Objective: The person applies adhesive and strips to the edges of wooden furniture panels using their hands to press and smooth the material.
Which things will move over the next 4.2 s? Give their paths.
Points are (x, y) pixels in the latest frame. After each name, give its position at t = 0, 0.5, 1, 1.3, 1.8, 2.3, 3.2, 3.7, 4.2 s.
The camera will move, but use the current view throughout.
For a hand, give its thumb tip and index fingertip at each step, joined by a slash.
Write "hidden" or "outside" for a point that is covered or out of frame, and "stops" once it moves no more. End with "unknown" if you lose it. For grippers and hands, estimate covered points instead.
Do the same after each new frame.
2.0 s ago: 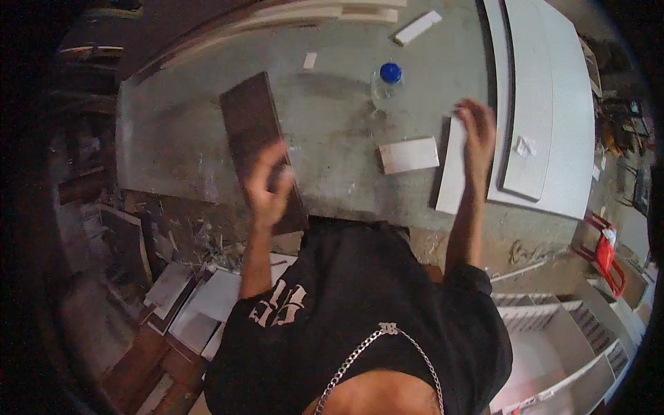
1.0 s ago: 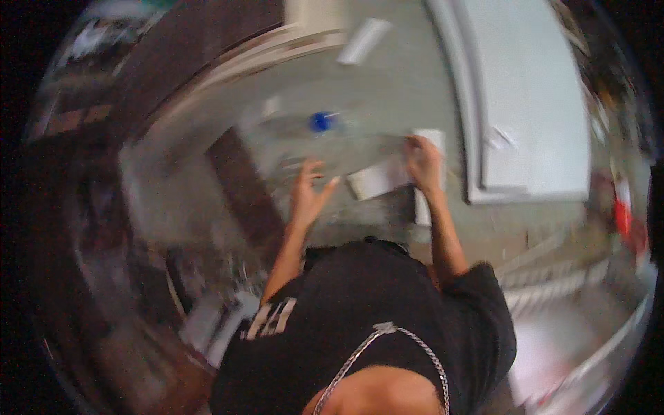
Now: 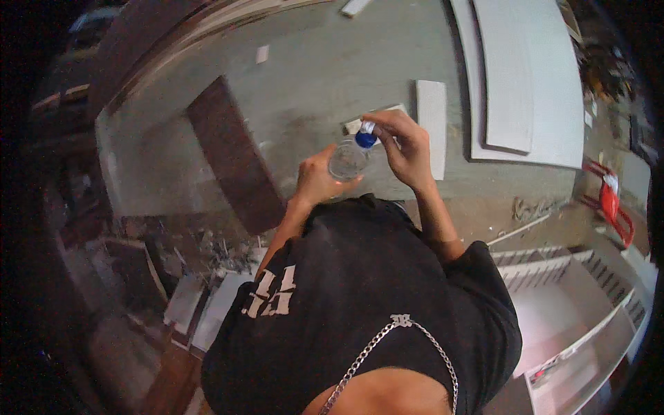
brown and white laminated panel: (234, 156) (234, 156) (234, 156) (234, 156) (234, 156) (247, 167) (252, 165) (263, 167) (260, 162)
clear plastic bottle with blue cap: (349, 160) (321, 182) (324, 178) (335, 124) (321, 89) (318, 108) stops
small white cloth: (368, 127) (338, 145) (346, 141) (342, 113) (310, 174) (294, 207) (285, 196) (274, 154) (262, 76)
left hand: (358, 179)/(339, 149) (329, 201)/(309, 167) (330, 203)/(308, 171) (347, 154)/(315, 112) (334, 115)/(300, 76) (225, 116)/(199, 101) (234, 105)/(220, 89) (235, 109)/(221, 92) (240, 108)/(225, 93)
right hand: (380, 130)/(369, 117) (349, 150)/(341, 138) (355, 149)/(350, 137) (365, 120)/(348, 101) (310, 178)/(292, 174) (302, 227)/(291, 212) (291, 199)/(293, 197) (277, 154)/(287, 160) (262, 72)/(273, 74)

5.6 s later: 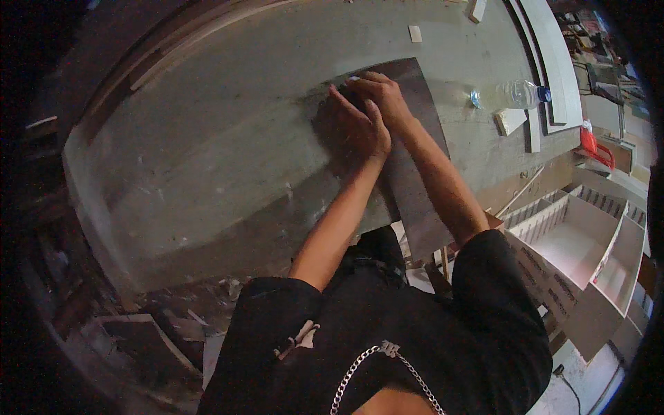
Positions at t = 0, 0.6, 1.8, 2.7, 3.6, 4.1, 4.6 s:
brown and white laminated panel: (413, 156) (409, 145) (414, 169) (399, 157) (410, 159) (414, 158) (417, 151)
small white cloth: (354, 80) (387, 177) (457, 226) (445, 228) (405, 180) (425, 114) (437, 120)
left hand: (370, 99)/(332, 87) (384, 71)/(376, 54) (371, 54)/(375, 47) (374, 57)/(372, 46) (381, 62)/(378, 50) (382, 63)/(378, 50) (380, 64)/(370, 50)
right hand: (359, 90)/(350, 82) (388, 191)/(380, 177) (451, 232)/(455, 229) (436, 235)/(442, 229) (368, 207)/(404, 182) (397, 143)/(427, 117) (411, 144)/(438, 121)

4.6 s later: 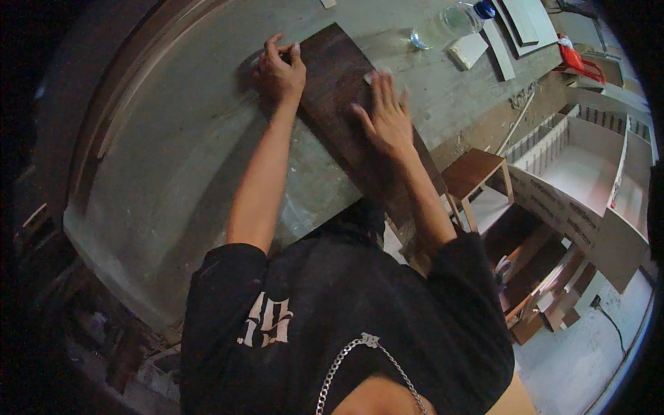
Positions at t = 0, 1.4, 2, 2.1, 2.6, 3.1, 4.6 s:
brown and white laminated panel: (363, 116) (352, 110) (351, 116) (338, 123) (356, 133) (403, 150) (361, 159)
small white cloth: (373, 77) (350, 105) (392, 150) (399, 167) (426, 176) (460, 188) (443, 142)
left hand: (296, 46)/(281, 37) (267, 48)/(269, 50) (279, 42)/(260, 44) (269, 47)/(248, 50) (343, 192)/(327, 183) (364, 172)/(368, 159) (351, 198)/(346, 207)
right hand: (354, 111)/(375, 77) (341, 148)/(350, 107) (387, 179)/(391, 148) (399, 196)/(399, 171) (430, 179)/(428, 170) (457, 193)/(463, 182) (442, 145)/(445, 138)

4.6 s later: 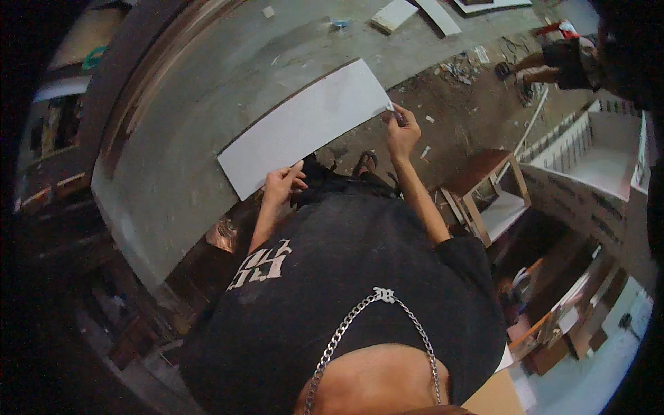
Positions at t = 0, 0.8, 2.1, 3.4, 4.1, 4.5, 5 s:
brown and white laminated panel: (304, 127) (312, 128) (313, 139) (315, 129) (310, 128) (308, 129) (303, 136)
small white cloth: (391, 109) (395, 119) (377, 134) (394, 123) (398, 116) (371, 90) (363, 69)
left hand: (297, 162)/(299, 174) (333, 113)/(318, 86) (360, 88)/(365, 66) (358, 87)/(361, 60) (356, 81)/(354, 64) (344, 76)/(336, 67) (339, 77)/(331, 68)
right hand: (390, 111)/(393, 105) (400, 113)/(403, 115) (379, 129)/(382, 134) (389, 124)/(389, 130) (399, 111)/(402, 111) (369, 79)/(377, 83) (360, 64)/(362, 63)

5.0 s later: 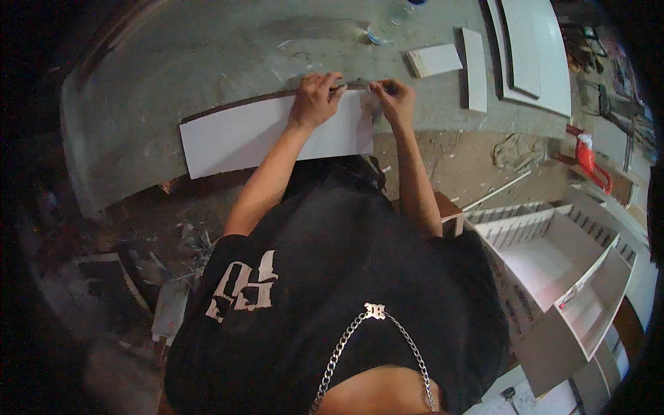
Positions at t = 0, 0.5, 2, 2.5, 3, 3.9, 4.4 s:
brown and white laminated panel: (275, 131) (276, 131) (294, 132) (301, 135) (296, 128) (296, 132) (302, 129)
small white cloth: (371, 89) (359, 92) (318, 93) (328, 93) (344, 85) (340, 95) (321, 91)
left hand: (343, 87)/(340, 74) (328, 72)/(326, 59) (232, 105)/(193, 136) (235, 108)/(195, 142) (234, 106)/(193, 137) (230, 113)/(191, 145) (237, 103)/(196, 137)
right hand: (372, 83)/(375, 82) (361, 96)/(359, 88) (318, 94)/(327, 90) (335, 95)/(340, 93) (360, 89)/(347, 89) (337, 99)/(345, 94) (322, 92)/(328, 88)

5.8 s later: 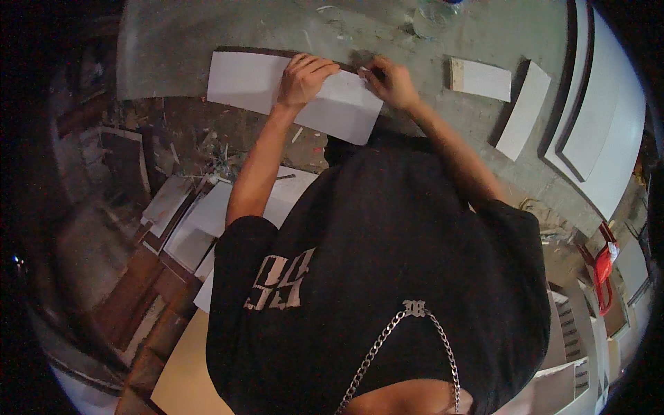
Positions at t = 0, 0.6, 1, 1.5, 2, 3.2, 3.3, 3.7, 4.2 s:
brown and white laminated panel: (293, 93) (294, 93) (295, 93) (297, 92) (295, 93) (309, 91) (307, 91) (312, 85) (295, 84)
small white cloth: (363, 72) (363, 72) (363, 72) (362, 70) (362, 69) (321, 61) (327, 60) (311, 49) hidden
left hand: (329, 72)/(335, 68) (328, 73)/(337, 67) (329, 72)/(337, 66) (324, 68)/(338, 66) (324, 67)/(336, 66) (229, 77)/(212, 84) (230, 77)/(212, 83) (236, 68)/(214, 76) (230, 72)/(210, 79)
right hand: (363, 75)/(370, 72) (363, 72)/(369, 68) (363, 71)/(370, 67) (362, 71)/(370, 67) (361, 72)/(367, 67) (325, 61)/(332, 61) (323, 62)/(333, 61) (320, 56)/(326, 52) (297, 50)/(304, 47)

